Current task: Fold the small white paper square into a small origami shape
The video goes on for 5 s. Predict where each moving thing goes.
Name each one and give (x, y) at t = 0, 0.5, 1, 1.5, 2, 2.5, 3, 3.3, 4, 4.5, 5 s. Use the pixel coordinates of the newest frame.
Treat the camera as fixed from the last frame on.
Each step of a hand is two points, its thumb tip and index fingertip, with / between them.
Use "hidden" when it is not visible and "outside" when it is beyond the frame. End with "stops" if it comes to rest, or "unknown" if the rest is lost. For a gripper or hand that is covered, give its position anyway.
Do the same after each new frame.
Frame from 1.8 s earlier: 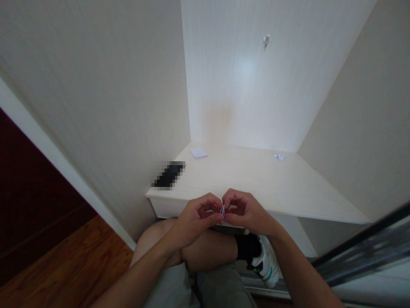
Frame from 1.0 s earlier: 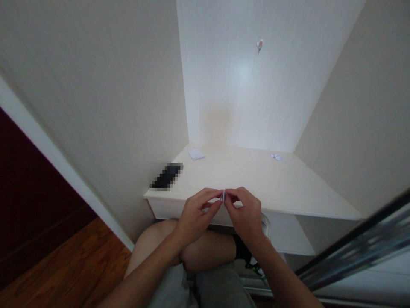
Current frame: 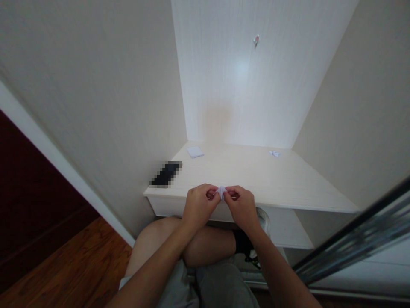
small white origami paper: (222, 192) (220, 196) (223, 195) (216, 197) (215, 202) (216, 212) (224, 223) (232, 219) (232, 211) (229, 191) (226, 188)
left hand: (219, 193)/(221, 193) (214, 198)/(217, 194) (221, 195)/(219, 191) (218, 193)/(217, 193) (218, 197)/(222, 193) (220, 206)/(223, 207) (221, 219)/(228, 220) (224, 223)/(228, 223) (225, 208)/(225, 210) (224, 187)/(228, 190) (221, 186)/(224, 186)
right hand: (225, 193)/(223, 191) (226, 197)/(223, 195) (227, 195)/(226, 193) (220, 203)/(219, 202) (222, 205)/(217, 209) (224, 215)/(221, 221) (235, 223)/(229, 232) (239, 223)/(239, 226) (242, 208)/(241, 210) (235, 186)/(232, 181) (229, 185)/(231, 188)

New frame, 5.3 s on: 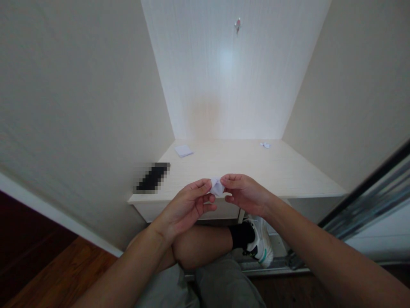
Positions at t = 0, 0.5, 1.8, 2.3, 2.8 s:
small white origami paper: (217, 187) (216, 187) (214, 199) (215, 202) (216, 207)
left hand: (213, 185)/(214, 187) (212, 185)/(213, 188) (209, 197)/(209, 201) (211, 200)/(208, 204) (211, 211)/(213, 212)
right hand: (221, 181)/(222, 185) (223, 182)/(224, 187) (219, 196)/(216, 188) (218, 199)/(216, 193) (219, 203)/(217, 201)

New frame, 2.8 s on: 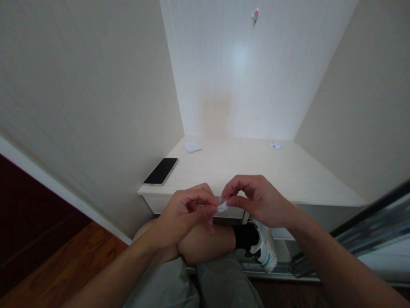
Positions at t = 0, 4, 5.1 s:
small white origami paper: (222, 206) (257, 285) (238, 266)
left hand: (216, 211)/(219, 211) outside unknown
right hand: (226, 203)/(223, 201) outside/(287, 290) (250, 277)/(259, 291)

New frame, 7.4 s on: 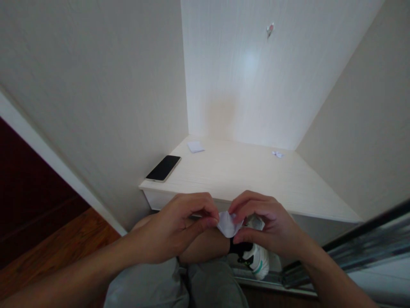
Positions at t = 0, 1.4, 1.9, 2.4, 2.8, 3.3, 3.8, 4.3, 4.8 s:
small white origami paper: (228, 224) (226, 218) (221, 222) (222, 227) (218, 224) (221, 222) (221, 223) (222, 223) (224, 216)
left hand: (218, 220)/(218, 227) (211, 237)/(216, 238) (208, 238)/(209, 235) (207, 245)/(216, 247) (207, 243)/(222, 239) (207, 239)/(217, 238) (211, 231)/(215, 234) (216, 229)/(217, 233) (213, 221)/(218, 226)
right hand: (234, 242)/(234, 227) (236, 229)/(231, 227) (232, 226)/(229, 229) (234, 243)/(222, 251) (230, 232)/(224, 232) (236, 236)/(230, 225) (236, 241)/(220, 236) (238, 247)/(222, 244) (232, 225)/(226, 224)

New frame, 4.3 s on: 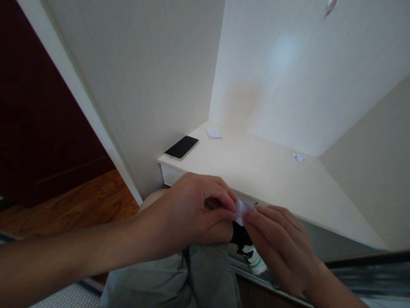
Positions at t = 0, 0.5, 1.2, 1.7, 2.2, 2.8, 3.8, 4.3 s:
small white origami paper: (243, 210) (246, 205) (240, 204) (239, 203) (236, 205) (227, 223) (233, 220) (245, 191)
left hand: (237, 215)/(238, 219) (236, 206)/(240, 212) (230, 204)/(237, 209) (230, 201)/(236, 207) (222, 207)/(232, 210) (207, 214)/(225, 224) (224, 216)/(244, 227) (237, 188)/(241, 195)
right hand: (258, 239)/(241, 231) (251, 215)/(247, 212) (251, 210)/(245, 210) (252, 206)/(250, 205) (248, 209)/(244, 209) (245, 221)/(239, 232) (254, 221)/(244, 238) (259, 195)/(258, 201)

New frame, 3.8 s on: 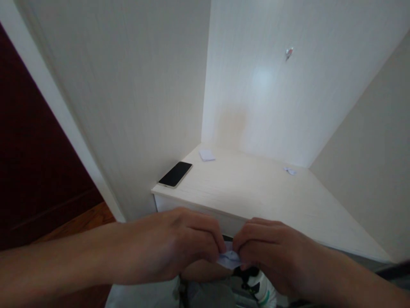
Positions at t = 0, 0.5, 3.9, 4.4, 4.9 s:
small white origami paper: (229, 256) (238, 219) (290, 171) stops
left hand: (218, 255)/(237, 265) (230, 220)/(234, 226) outside (174, 264)/(182, 253) (177, 227)/(182, 225)
right hand: (249, 254)/(241, 276) (253, 223)/(252, 230) (276, 210)/(278, 218) stops

